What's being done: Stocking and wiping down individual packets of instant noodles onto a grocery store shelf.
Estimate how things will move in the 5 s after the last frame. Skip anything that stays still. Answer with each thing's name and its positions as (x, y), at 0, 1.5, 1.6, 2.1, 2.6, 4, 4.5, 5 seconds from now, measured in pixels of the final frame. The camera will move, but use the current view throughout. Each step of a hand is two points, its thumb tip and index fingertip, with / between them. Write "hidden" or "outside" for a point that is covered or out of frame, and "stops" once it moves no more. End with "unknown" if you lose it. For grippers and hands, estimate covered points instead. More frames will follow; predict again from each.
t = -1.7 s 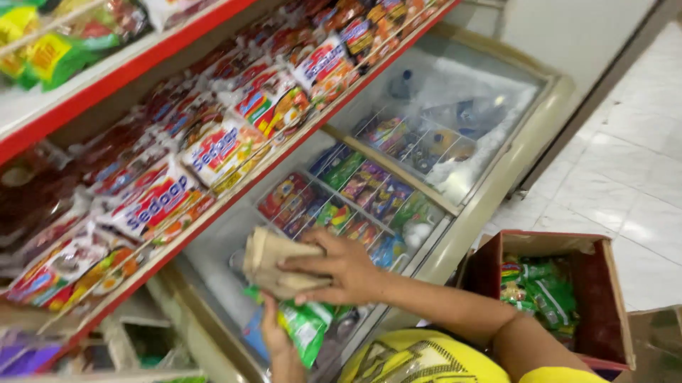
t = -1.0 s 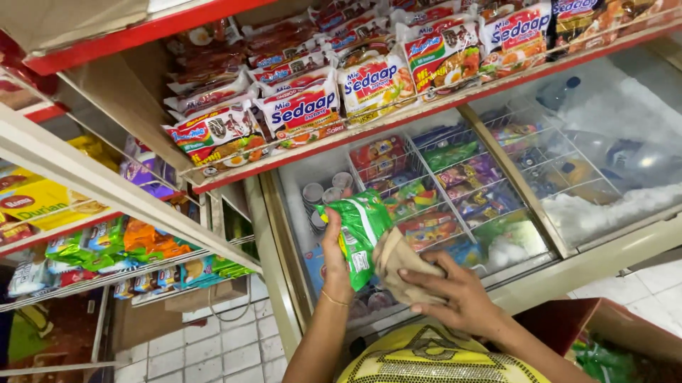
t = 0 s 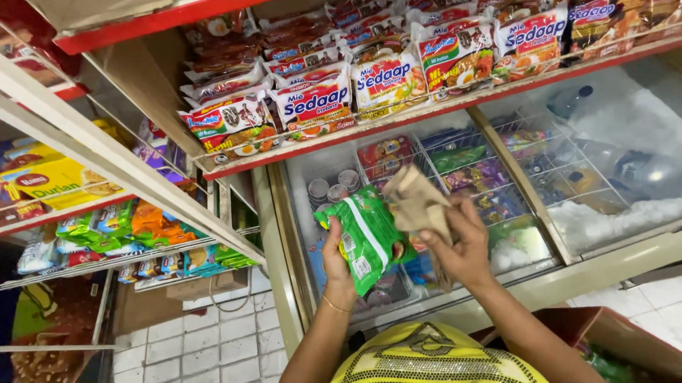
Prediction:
beige wiping cloth: (420, 206) (428, 273) (428, 273) (428, 273) (428, 273) hidden hidden hidden
green Indomie Soto Mie noodle packet: (365, 238) (413, 190) (407, 192) (392, 182) (373, 79) outside outside outside
left hand: (336, 221)/(354, 217) (365, 205)/(348, 172) (364, 206)/(357, 177) (357, 209)/(354, 189) (318, 119)/(248, 43) outside outside outside
right hand: (418, 233)/(428, 216) (435, 214)/(425, 200) (436, 210)/(423, 196) (431, 228)/(419, 214) (392, 124)/(391, 96) outside outside outside

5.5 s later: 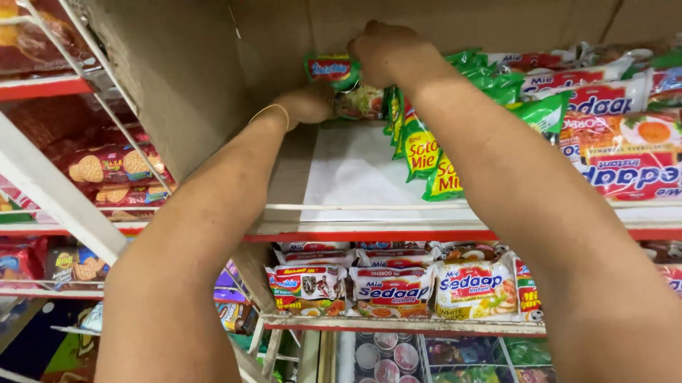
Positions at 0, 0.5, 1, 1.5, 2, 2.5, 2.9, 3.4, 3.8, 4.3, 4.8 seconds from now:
green Indomie Soto Mie noodle packet: (346, 88) (349, 94) (355, 90) (356, 92) (365, 96) (373, 95) stops
left hand: (339, 113)/(335, 112) (349, 123)/(336, 120) (339, 113)/(337, 98) (346, 115)/(347, 95) (349, 113)/(344, 87) (432, 165)/(419, 142) (443, 180)/(439, 146) (443, 182)/(408, 76) (435, 198)/(411, 87) (431, 195)/(413, 91) (407, 173)/(416, 68)
right hand: (373, 72)/(360, 59) (428, 30)/(410, 23) (477, 66)/(461, 59) (482, 51)/(486, 49) (466, 64)/(468, 60) (563, 81)/(544, 79) (582, 103)/(558, 89) (647, 216)/(608, 129) (640, 221)/(637, 146) (621, 198)/(631, 112) (651, 161)/(681, 88)

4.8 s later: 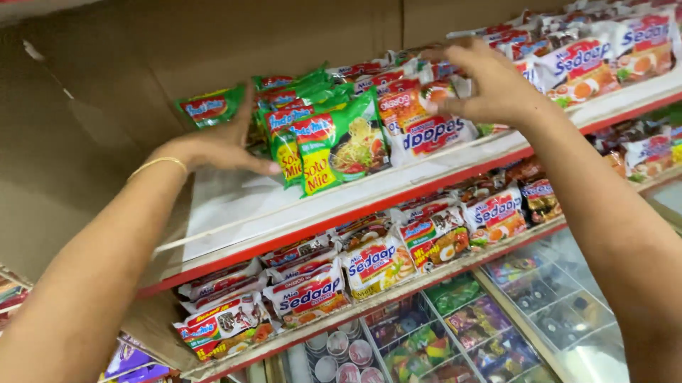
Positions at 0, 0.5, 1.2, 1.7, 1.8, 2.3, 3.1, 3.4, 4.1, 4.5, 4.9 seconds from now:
beige wiping cloth: hidden outside outside outside outside outside outside outside outside (436, 362) outside
left hand: (272, 175)/(249, 82) (253, 184)/(253, 121) outside outside outside outside outside outside outside outside outside
right hand: (434, 110)/(430, 54) outside outside outside outside outside outside outside outside outside/(451, 380) outside

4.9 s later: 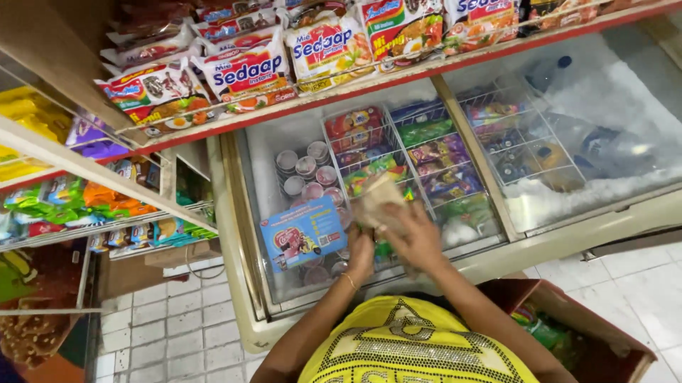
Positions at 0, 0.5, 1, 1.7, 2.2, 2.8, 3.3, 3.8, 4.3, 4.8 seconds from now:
beige wiping cloth: (382, 204) (415, 205) (412, 199) (408, 199) (410, 200) (363, 206) (405, 200) (372, 221) (393, 265) (456, 238)
green Indomie Soto Mie noodle packet: (382, 236) (383, 225) (381, 227) (379, 224) (380, 226) (389, 218) (382, 232) (394, 227) (393, 224) (385, 216)
left hand: (369, 221)/(366, 213) (367, 221)/(372, 224) (354, 223)/(355, 221) (339, 209)/(350, 214) (352, 215)/(349, 227) (357, 218)/(355, 221) (348, 225)/(350, 230) (354, 223)/(356, 225) (351, 221)/(351, 223) (378, 212)/(366, 211)
right hand: (387, 224)/(387, 206) (405, 215)/(411, 201) (402, 217)/(411, 196) (399, 219)/(410, 198) (405, 216)/(414, 200) (365, 225)/(364, 210) (398, 214)/(405, 200) (373, 246)/(367, 225) (411, 289)/(394, 272) (442, 251)/(448, 228)

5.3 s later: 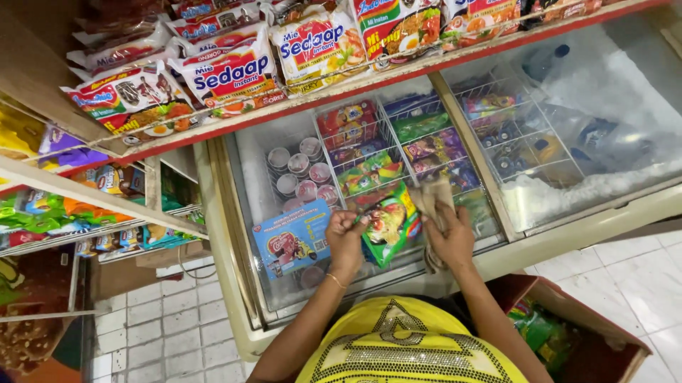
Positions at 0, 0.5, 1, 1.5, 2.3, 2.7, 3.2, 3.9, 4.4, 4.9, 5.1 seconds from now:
beige wiping cloth: (435, 211) (435, 219) (434, 282) (448, 210) (410, 212) (425, 206) (391, 217) (408, 242) (455, 212) (456, 219) (456, 219)
green Indomie Soto Mie noodle packet: (388, 223) (377, 216) (397, 236) (394, 239) (388, 246) (392, 244) (382, 259) (363, 258) (366, 260) (371, 246) (407, 218)
left hand: (365, 218)/(352, 218) (411, 246)/(414, 244) (371, 224)/(368, 214) (357, 254)/(359, 250) (363, 257)/(364, 263) (363, 255)/(364, 261) (345, 250)/(347, 252) (333, 251)/(328, 255) (333, 255)/(326, 259) (331, 252)/(332, 254) (347, 239)/(358, 247)
right hand: (425, 221)/(436, 205) (433, 213)/(437, 207) (427, 296)/(422, 264) (442, 219)/(450, 200) (407, 237)/(408, 219) (420, 219)/(428, 207) (392, 235)/(392, 221) (422, 266)/(413, 252) (427, 233)/(426, 227) (406, 238)/(405, 239) (412, 212)/(410, 213)

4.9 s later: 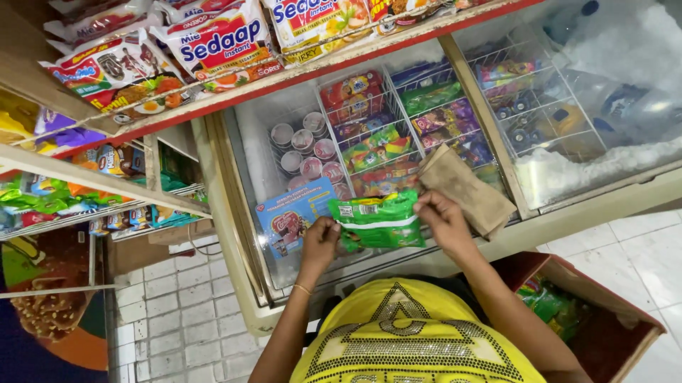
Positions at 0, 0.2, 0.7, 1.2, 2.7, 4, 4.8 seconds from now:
beige wiping cloth: (466, 190) (466, 190) (466, 190) (452, 177) (402, 194) (413, 192) (381, 194)
green Indomie Soto Mie noodle packet: (377, 221) (415, 191) (368, 206) (369, 203) (374, 219) (383, 229) (363, 222)
left hand: (337, 227)/(339, 229) (353, 214)/(364, 222) (359, 200)/(352, 202) (375, 222)/(358, 199) (347, 218)/(337, 218) (361, 218)/(369, 217) (345, 213)/(347, 219)
right hand: (414, 212)/(413, 213) (420, 185)/(418, 185) (380, 259)/(384, 262) (442, 193)/(442, 175) (392, 218)/(401, 189) (409, 211)/(407, 192) (375, 218)/(375, 199)

